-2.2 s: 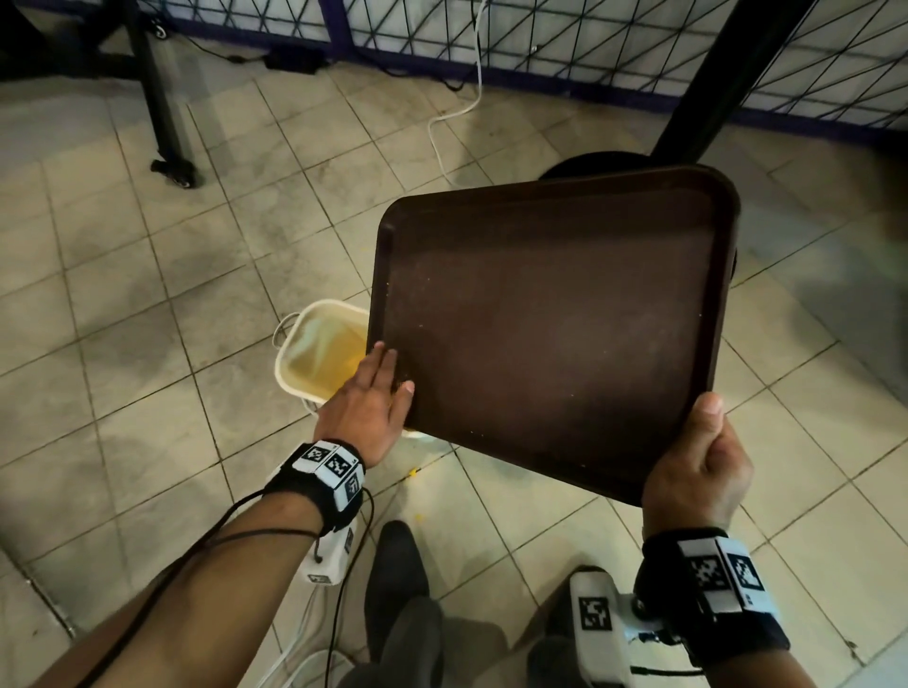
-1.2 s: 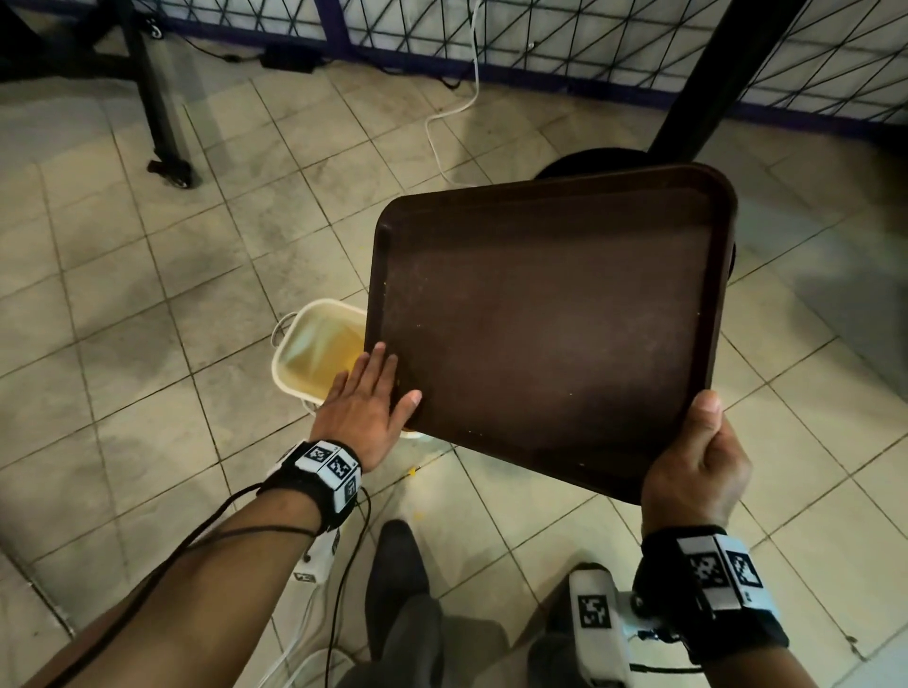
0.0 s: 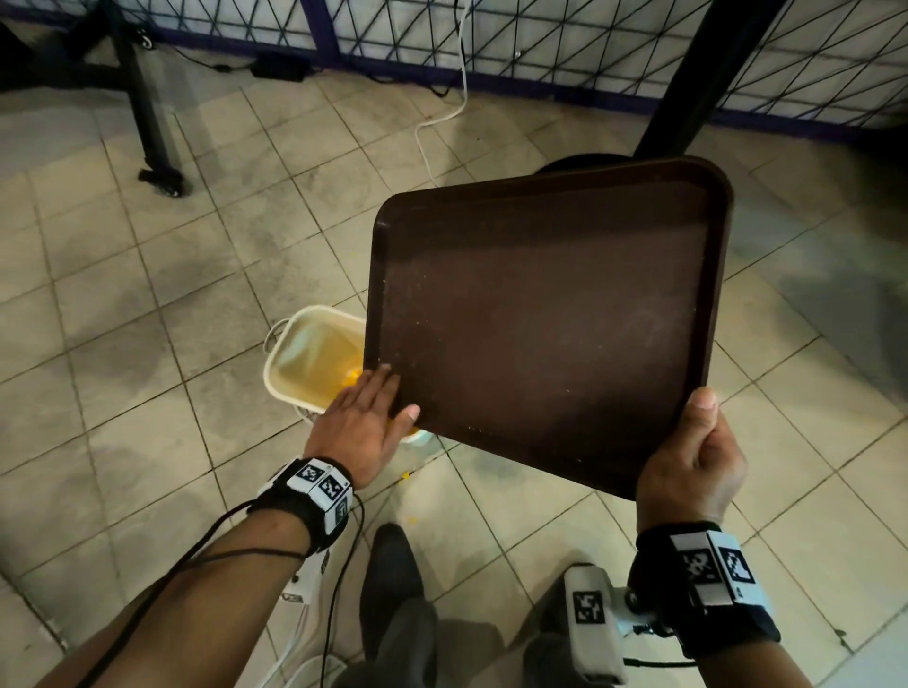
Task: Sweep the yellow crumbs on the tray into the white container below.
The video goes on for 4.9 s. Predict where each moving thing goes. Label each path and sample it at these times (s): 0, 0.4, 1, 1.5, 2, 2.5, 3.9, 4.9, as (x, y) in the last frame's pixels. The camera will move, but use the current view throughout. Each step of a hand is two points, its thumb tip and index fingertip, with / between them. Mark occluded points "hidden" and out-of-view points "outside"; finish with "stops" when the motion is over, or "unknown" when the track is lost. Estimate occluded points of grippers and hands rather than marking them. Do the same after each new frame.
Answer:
brown plastic tray: (543, 321) (546, 320) (540, 319) (549, 324) (540, 322) (535, 323) (545, 308) (548, 297)
left hand: (413, 406)/(397, 376) (418, 421)/(405, 388) (402, 377)/(387, 362) (397, 351)/(390, 307) (390, 389)/(377, 358) (391, 317)/(384, 264) (418, 407)/(408, 401) (423, 414)/(405, 379)
right hand: (713, 392)/(664, 432) (716, 393)/(671, 435) (706, 392)/(660, 430) (711, 401)/(667, 444) (705, 395)/(661, 442) (699, 398)/(661, 444) (716, 387)/(676, 433) (737, 376)/(688, 417)

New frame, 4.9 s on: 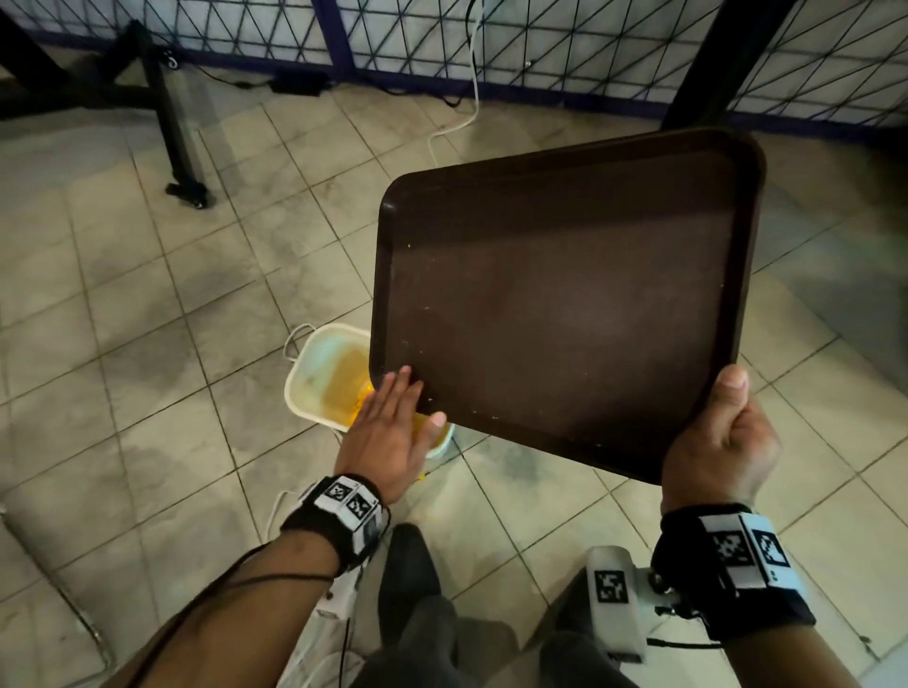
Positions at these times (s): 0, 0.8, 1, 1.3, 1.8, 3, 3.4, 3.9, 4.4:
brown plastic tray: (560, 298) (545, 293) (551, 294) (535, 302) (554, 298) (537, 278) (555, 293) (527, 308) (520, 315)
left hand: (440, 413)/(422, 379) (562, 481)/(566, 422) (512, 473)/(508, 417) (562, 444)/(554, 383) (487, 448)/(482, 395) (391, 304)/(384, 241) (426, 377)/(402, 349) (418, 260)/(394, 217) (392, 417)/(399, 366)
right hand: (747, 372)/(699, 413) (717, 365)/(673, 403) (724, 363)/(675, 397) (705, 368)/(660, 407) (727, 372)/(681, 416) (744, 361)/(707, 421) (746, 364)/(711, 419) (706, 379)/(669, 408) (688, 379)/(650, 399)

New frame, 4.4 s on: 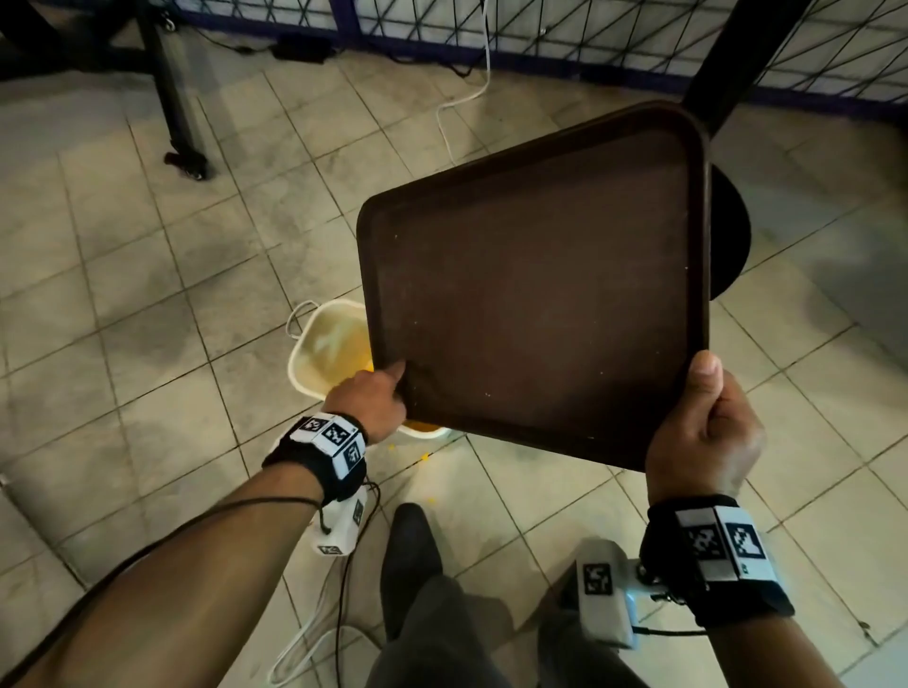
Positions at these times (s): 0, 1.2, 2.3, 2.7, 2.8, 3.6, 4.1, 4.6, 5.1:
brown plastic tray: (536, 291) (536, 266) (543, 251) (532, 260) (542, 257) (531, 268) (565, 263) (554, 260) (551, 249)
left hand: (398, 395)/(405, 344) (542, 427)/(515, 360) (505, 384)/(488, 319) (523, 426)/(512, 359) (511, 444)/(508, 384) (534, 438)/(542, 385) (406, 415)/(403, 365) (398, 385)/(390, 328) (405, 396)/(394, 347)
right hand: (714, 360)/(671, 381) (718, 340)/(680, 381) (747, 325)/(691, 351) (735, 326)/(679, 355) (740, 323)/(689, 349) (723, 331)/(673, 360) (775, 330)/(736, 381) (767, 326)/(733, 374) (755, 327)/(709, 363)

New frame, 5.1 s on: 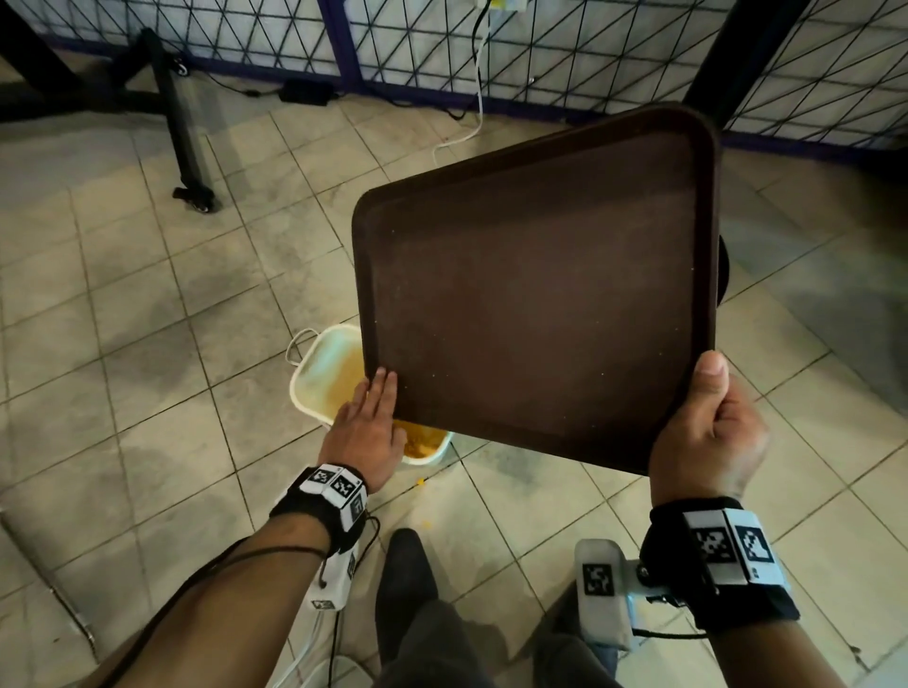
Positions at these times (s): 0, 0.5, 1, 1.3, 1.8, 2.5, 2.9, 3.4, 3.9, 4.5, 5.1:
brown plastic tray: (536, 288) (552, 308) (556, 307) (559, 307) (549, 313) (529, 312) (562, 304) (532, 309) (573, 304) (573, 317) (550, 318)
left hand: (402, 421)/(392, 374) (405, 437)/(408, 412) (411, 423)/(405, 396) (435, 439)/(412, 402) (450, 421)/(418, 384) (478, 400)/(450, 348) (445, 410)/(415, 375) (467, 453)/(456, 404) (435, 427)/(410, 393) (402, 420)/(385, 389) (411, 374)/(391, 334)
right hand: (717, 359)/(679, 391) (727, 369)/(690, 398) (742, 372)/(706, 410) (740, 370)/(696, 395) (736, 366)/(693, 382) (709, 375)/(672, 417) (747, 368)/(717, 427) (715, 366)/(681, 408) (769, 365)/(732, 421) (782, 371)/(738, 421) (755, 373)/(708, 404)

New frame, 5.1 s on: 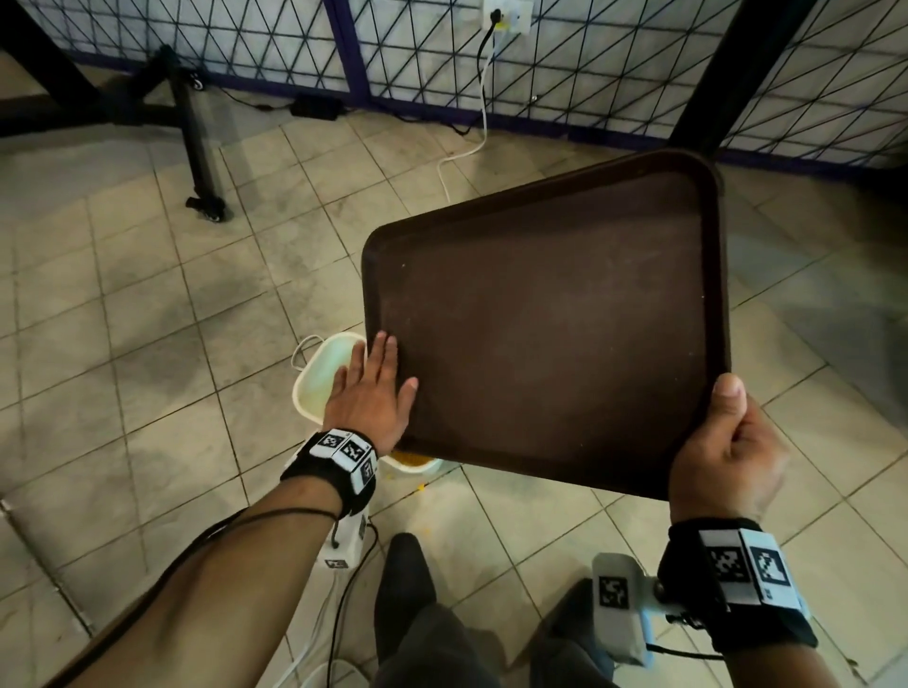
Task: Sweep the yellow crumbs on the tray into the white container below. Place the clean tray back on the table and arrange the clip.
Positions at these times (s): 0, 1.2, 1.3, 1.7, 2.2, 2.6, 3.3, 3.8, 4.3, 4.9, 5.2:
brown plastic tray: (546, 326) (564, 347) (554, 357) (559, 400) (721, 522) hidden outside outside outside outside outside
left hand: (414, 379)/(395, 340) (351, 347)/(359, 347) (350, 349)/(356, 343) (369, 372)/(372, 367) (22, 386)/(132, 411) unknown
right hand: (739, 381)/(696, 411) (833, 391)/(776, 433) (804, 388)/(753, 426) (771, 412)/(743, 457) outside unknown

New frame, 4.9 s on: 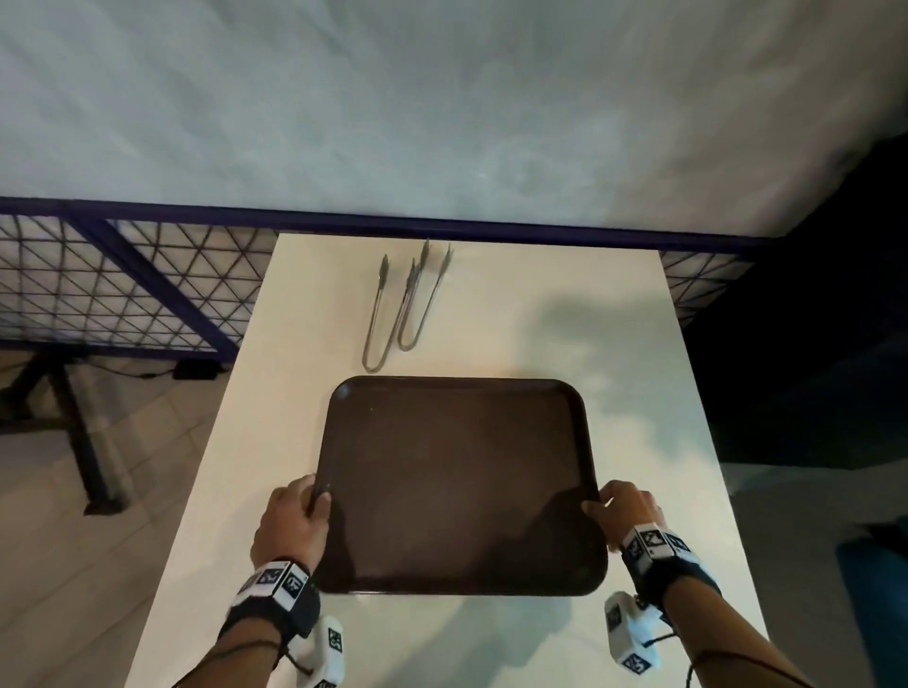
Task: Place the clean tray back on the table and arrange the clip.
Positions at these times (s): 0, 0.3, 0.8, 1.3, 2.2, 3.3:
metal tongs: (386, 315) (386, 315) (390, 300) (391, 307) (404, 471) (443, 464)
metal tongs: (424, 296) (424, 296) (424, 296) (432, 292) (513, 474) (491, 465)
left hand: (322, 493)/(313, 481) (329, 386)/(319, 371) (377, 317)/(372, 302) (370, 316)/(375, 304) (388, 486)/(385, 460) (432, 475)/(422, 448)
right hand: (586, 502)/(598, 504) (536, 387)/(543, 392) (419, 311)/(439, 310) (436, 318)/(440, 310) (521, 497)/(529, 495) (508, 499)/(511, 479)

